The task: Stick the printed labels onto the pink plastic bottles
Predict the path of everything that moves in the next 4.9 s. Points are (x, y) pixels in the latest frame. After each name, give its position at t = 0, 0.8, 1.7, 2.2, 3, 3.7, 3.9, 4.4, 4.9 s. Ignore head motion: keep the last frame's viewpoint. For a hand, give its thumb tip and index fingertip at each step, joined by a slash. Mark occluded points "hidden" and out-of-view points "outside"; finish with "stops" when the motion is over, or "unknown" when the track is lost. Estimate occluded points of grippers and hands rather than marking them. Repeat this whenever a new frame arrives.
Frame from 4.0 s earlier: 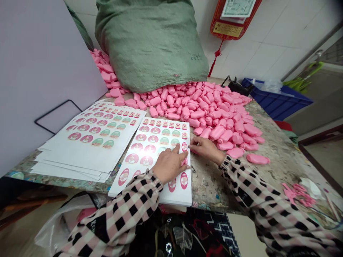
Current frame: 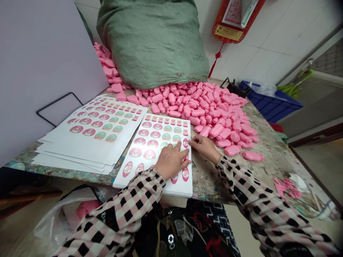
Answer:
pink plastic bottle: (185, 161) (184, 160) (176, 158) (181, 168) (181, 169) (183, 171) (182, 169) (185, 166) (186, 170)
oval pink printed label: (185, 143) (185, 143) (196, 162) (186, 171) (183, 172) (185, 176) (184, 175) (188, 172) (188, 175)
small metal blade tool: hidden hidden hidden hidden hidden hidden hidden (201, 157) (200, 172)
left hand: (191, 162)/(188, 151) (191, 162)/(188, 150) (184, 146)/(186, 147) (181, 150)/(191, 155) (180, 149)/(194, 156) (188, 157)/(194, 160) (193, 163)/(192, 163) (186, 153)/(197, 158) (184, 157)/(196, 166)
right hand: (190, 141)/(192, 144) (188, 140)/(193, 141) (202, 163)/(206, 165) (193, 173)/(199, 174) (190, 173)/(194, 174) unknown

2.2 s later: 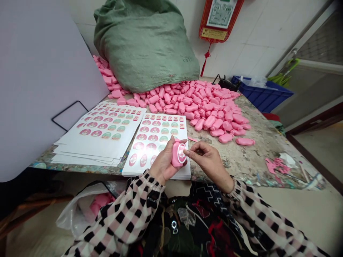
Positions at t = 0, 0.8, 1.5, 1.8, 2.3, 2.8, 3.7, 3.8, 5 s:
pink plastic bottle: (178, 154) (178, 154) (180, 156) (179, 154) (182, 151) (183, 156) (104, 214) hidden hidden
pink plastic bottle: (226, 138) (226, 138) (226, 138) (226, 138) (226, 138) (226, 138) (224, 139) (223, 137) (168, 158)
small metal blade tool: hidden hidden hidden hidden (192, 140) (193, 153) hidden hidden hidden
left hand: (175, 137)/(185, 141) (175, 136)/(187, 141) (180, 140)/(187, 143) (185, 144)/(186, 147) (179, 136)/(189, 142) (178, 141)/(190, 149) (99, 203)/(90, 200) (98, 200)/(91, 197) (178, 162)/(173, 158)

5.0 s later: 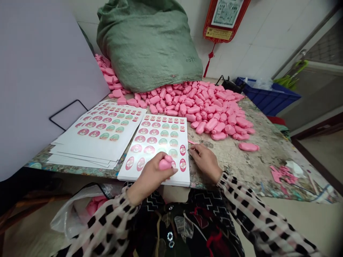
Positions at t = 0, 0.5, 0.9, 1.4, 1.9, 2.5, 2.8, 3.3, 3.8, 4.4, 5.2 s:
pink plastic bottle: (166, 163) (178, 151) (178, 151) (178, 151) (178, 151) (177, 151) (177, 152) (178, 152) (178, 152) (178, 151) (177, 149)
left hand: (177, 169)/(172, 164) (182, 156)/(179, 151) (181, 157)/(178, 149) (181, 157)/(179, 149) (181, 159)/(181, 149) (181, 159)/(181, 149) (181, 159)/(181, 149) (181, 159)/(181, 149) (181, 160)/(180, 150) (181, 159)/(180, 149) (183, 161)/(181, 143)

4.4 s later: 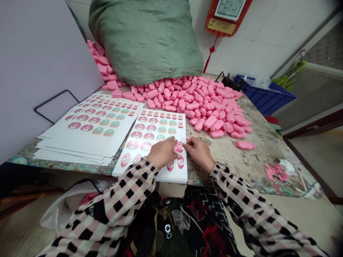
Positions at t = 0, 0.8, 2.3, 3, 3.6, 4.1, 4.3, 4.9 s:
pink plastic bottle: (176, 148) (175, 146) (171, 156) (172, 157) (176, 155) (177, 157) (179, 163) (88, 205)
oval pink printed label: (180, 147) (181, 146) (172, 157) (173, 159) (176, 157) (176, 158) (178, 164) (84, 208)
small metal blade tool: hidden hidden hidden hidden (188, 145) (188, 156) hidden hidden
left hand: (179, 157)/(178, 146) (181, 158)/(179, 140) (167, 137)/(180, 144) (178, 145)/(176, 146) (172, 139)/(182, 143) (173, 142)/(181, 144) (178, 146)/(186, 153) (94, 201)/(97, 191)
right hand: (185, 144)/(188, 147) (186, 145)/(188, 148) (178, 154)/(181, 157) (179, 155)/(181, 159) (177, 148)/(186, 143) (177, 158)/(186, 150) (181, 151)/(185, 148) (240, 147)/(240, 145)

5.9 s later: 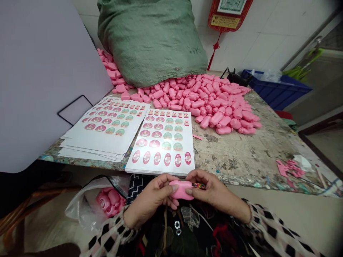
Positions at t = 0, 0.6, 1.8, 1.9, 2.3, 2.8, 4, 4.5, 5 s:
pink plastic bottle: (181, 190) (179, 161) (185, 157) (184, 157) stops
left hand: (179, 187)/(180, 185) (186, 168)/(180, 165) (186, 166)/(187, 150) stops
right hand: (188, 190)/(187, 184) (198, 154)/(195, 155) (196, 153)/(195, 154) (195, 153)/(195, 155) (196, 156)/(196, 158) (195, 161)/(196, 164) (193, 151)/(194, 154) (195, 156)/(195, 158) (192, 156)/(195, 158)

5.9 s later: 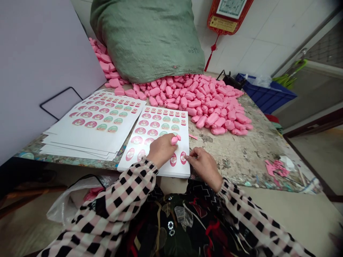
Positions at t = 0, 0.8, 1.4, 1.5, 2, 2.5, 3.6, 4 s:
pink plastic bottle: (175, 140) (179, 141) (181, 152) (182, 153) (182, 153) (183, 153) (181, 153) (182, 156)
left hand: (176, 146)/(177, 142) (184, 146)/(178, 141) (176, 137)/(187, 141) (178, 138)/(189, 142) (180, 140)/(189, 143) (179, 140)/(191, 144) (181, 141)/(186, 141) (181, 143)/(188, 148)
right hand: (187, 156)/(191, 158) (192, 157)/(194, 159) (189, 155)/(192, 157) (189, 156)/(192, 157) (189, 155)/(191, 158) (189, 155)/(192, 158) (183, 157)/(192, 151) (182, 158)/(192, 154)

